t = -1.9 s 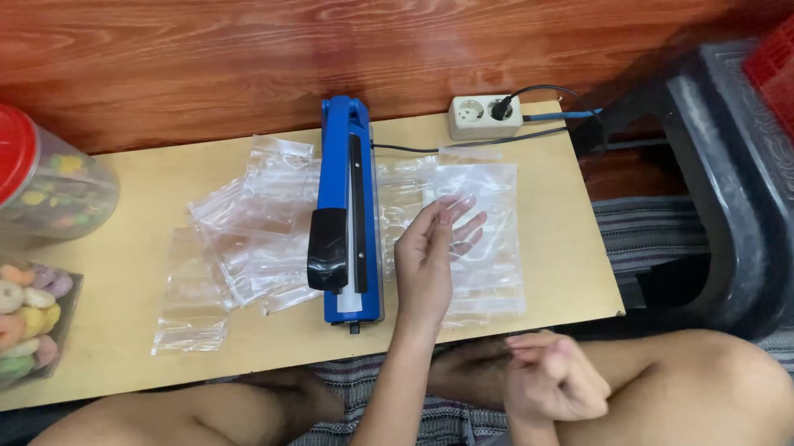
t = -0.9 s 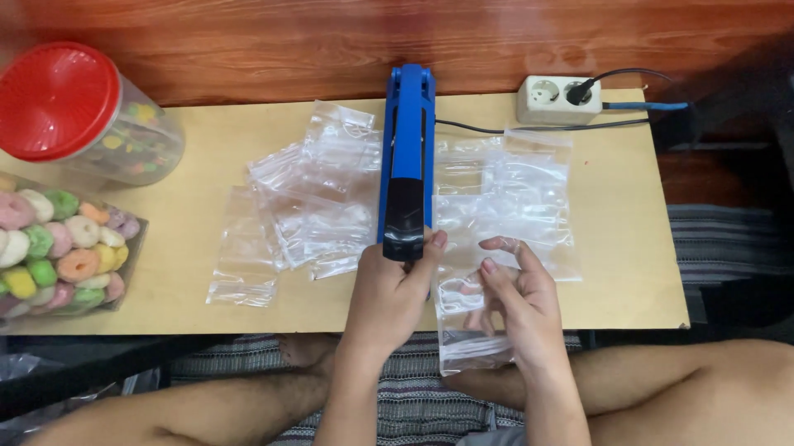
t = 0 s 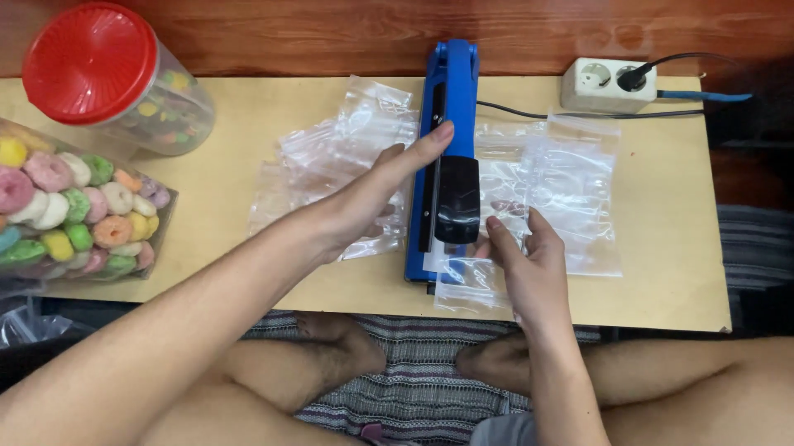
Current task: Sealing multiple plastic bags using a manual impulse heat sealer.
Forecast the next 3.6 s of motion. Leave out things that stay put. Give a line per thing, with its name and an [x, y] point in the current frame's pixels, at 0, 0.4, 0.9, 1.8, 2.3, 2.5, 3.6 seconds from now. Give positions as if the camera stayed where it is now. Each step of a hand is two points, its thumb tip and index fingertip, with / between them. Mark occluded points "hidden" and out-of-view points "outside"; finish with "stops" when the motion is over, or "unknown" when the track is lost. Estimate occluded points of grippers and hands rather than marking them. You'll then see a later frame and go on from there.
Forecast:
clear plastic zip bag: [479, 235] [478, 232] [479, 233] [481, 233] [480, 233] [478, 232] [486, 220]
left hand: [443, 129]/[444, 124] [440, 96]/[462, 114] [456, 120]/[482, 109] [462, 139]/[462, 130] [473, 158]/[435, 142] [484, 168]/[433, 146] [474, 209]/[443, 140]
right hand: [488, 219]/[495, 229] [496, 220]/[499, 212] [494, 217]/[492, 212] [493, 220]/[493, 206] [488, 218]/[492, 204] [485, 214]/[488, 204] [446, 251]/[474, 278]

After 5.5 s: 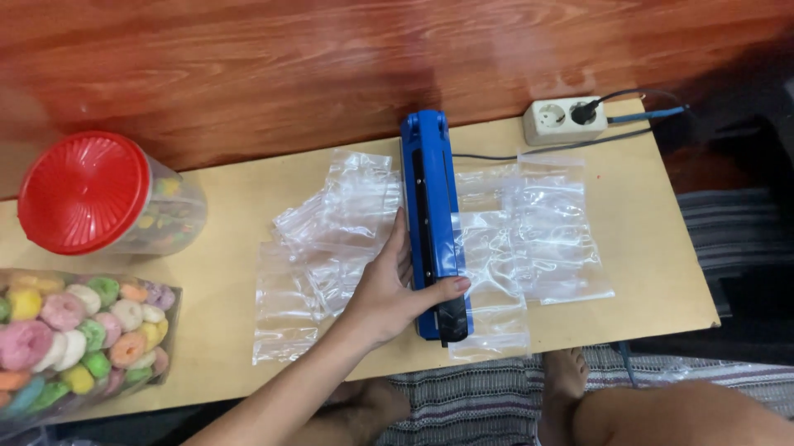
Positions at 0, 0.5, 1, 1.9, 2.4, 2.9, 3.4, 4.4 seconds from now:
clear plastic zip bag: [489, 282] [489, 282] [489, 282] [484, 286] [508, 279] [571, 259] [562, 272] [587, 272]
left hand: [479, 279]/[401, 200] [474, 279]/[408, 195] [458, 284]/[396, 206] [431, 195]/[401, 138] [386, 189]/[379, 158] [479, 199]/[466, 190] [526, 202]/[508, 197] [561, 340]/[548, 355]

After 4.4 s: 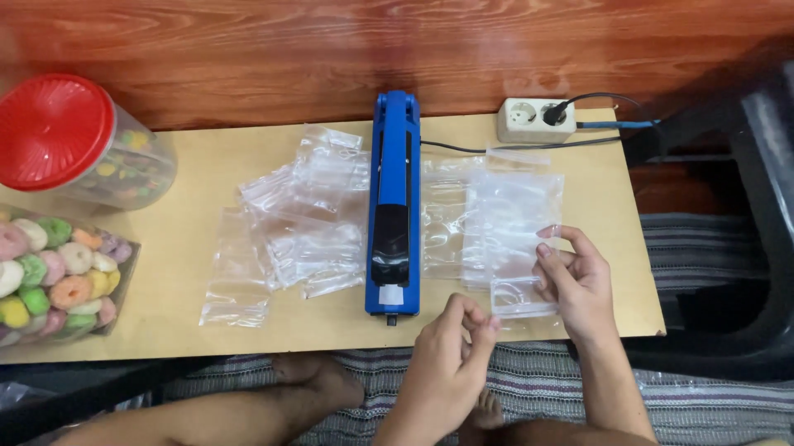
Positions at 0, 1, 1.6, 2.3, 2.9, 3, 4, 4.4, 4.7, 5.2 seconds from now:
left hand: [497, 320]/[485, 335] [484, 246]/[491, 266] [487, 219]/[491, 241] [472, 217]/[480, 238] [472, 217]/[482, 240] [473, 217]/[483, 239] [488, 223]/[491, 248] stops
right hand: [539, 250]/[537, 236] [536, 250]/[535, 236] [534, 256]/[535, 242] [533, 257]/[533, 242] [537, 250]/[536, 238] [539, 250]/[538, 239] [551, 245]/[548, 232] [549, 249]/[550, 227] stops

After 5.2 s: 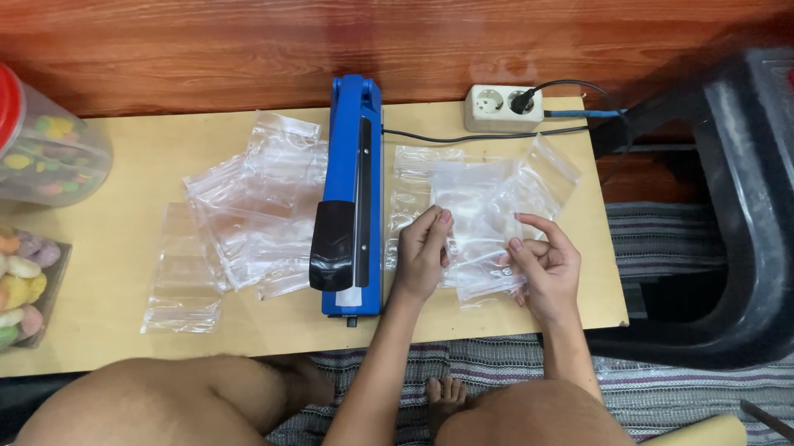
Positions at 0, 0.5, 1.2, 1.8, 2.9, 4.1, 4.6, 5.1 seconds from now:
right hand: [515, 242]/[520, 217] [516, 244]/[513, 221] [504, 245]/[500, 219] [501, 249]/[497, 225] [503, 249]/[497, 231] [505, 250]/[509, 226] [499, 253]/[505, 231] [501, 254]/[506, 234]

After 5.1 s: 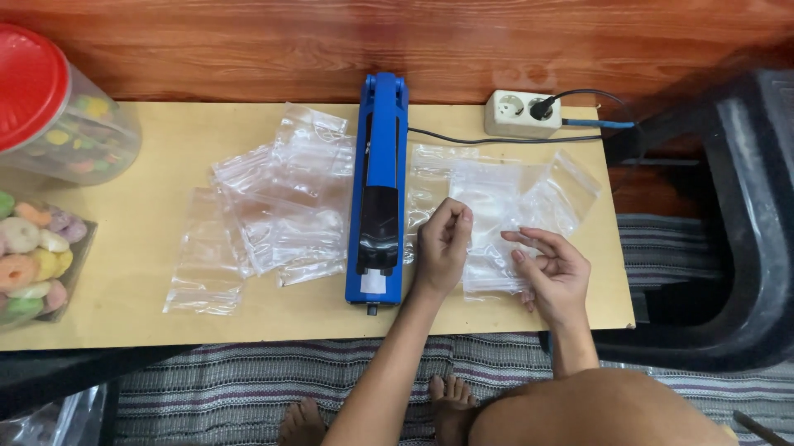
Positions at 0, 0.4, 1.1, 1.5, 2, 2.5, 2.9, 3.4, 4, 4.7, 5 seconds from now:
clear plastic zip bag: [491, 229] [513, 219] [419, 230] stops
left hand: [465, 212]/[470, 224] [516, 225]/[508, 225] [305, 170]/[310, 183] [335, 154]/[340, 161] [338, 153]/[332, 146] [361, 160]/[333, 142] [355, 151]/[337, 138] [368, 142]/[342, 123] unknown
right hand: [518, 252]/[524, 233] [534, 249]/[539, 226] [434, 249]/[434, 219] [430, 253]/[429, 223] stops

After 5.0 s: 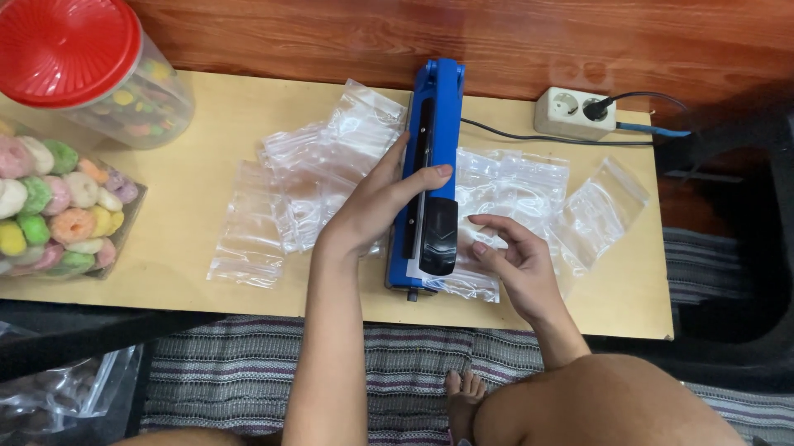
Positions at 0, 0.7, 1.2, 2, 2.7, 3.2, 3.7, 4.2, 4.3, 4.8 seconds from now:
clear plastic zip bag: [465, 225] [475, 221] [475, 221] [475, 221] [480, 229] [505, 224] [621, 232] [610, 236] [606, 236] [594, 246]
small clear plastic zip bag: [600, 212] [600, 212] [600, 212] [622, 214] [597, 216] [597, 216] hidden hidden hidden hidden
left hand: [471, 167]/[414, 125] [449, 195]/[404, 134] [458, 192]/[404, 139] [458, 209]/[429, 151] [467, 210]/[399, 144] [430, 138]/[376, 99] [623, 315]/[574, 344] [557, 244]/[545, 253] [552, 245]/[541, 253] [562, 236]/[538, 248]
right hand: [477, 247]/[475, 219] [482, 236]/[489, 207] [433, 277]/[422, 253] [601, 218]/[659, 203] [496, 226]/[485, 226] [515, 231]/[504, 224] [614, 247]/[602, 233] [603, 244]/[593, 232] [600, 245]/[590, 233] [589, 255]/[579, 242]

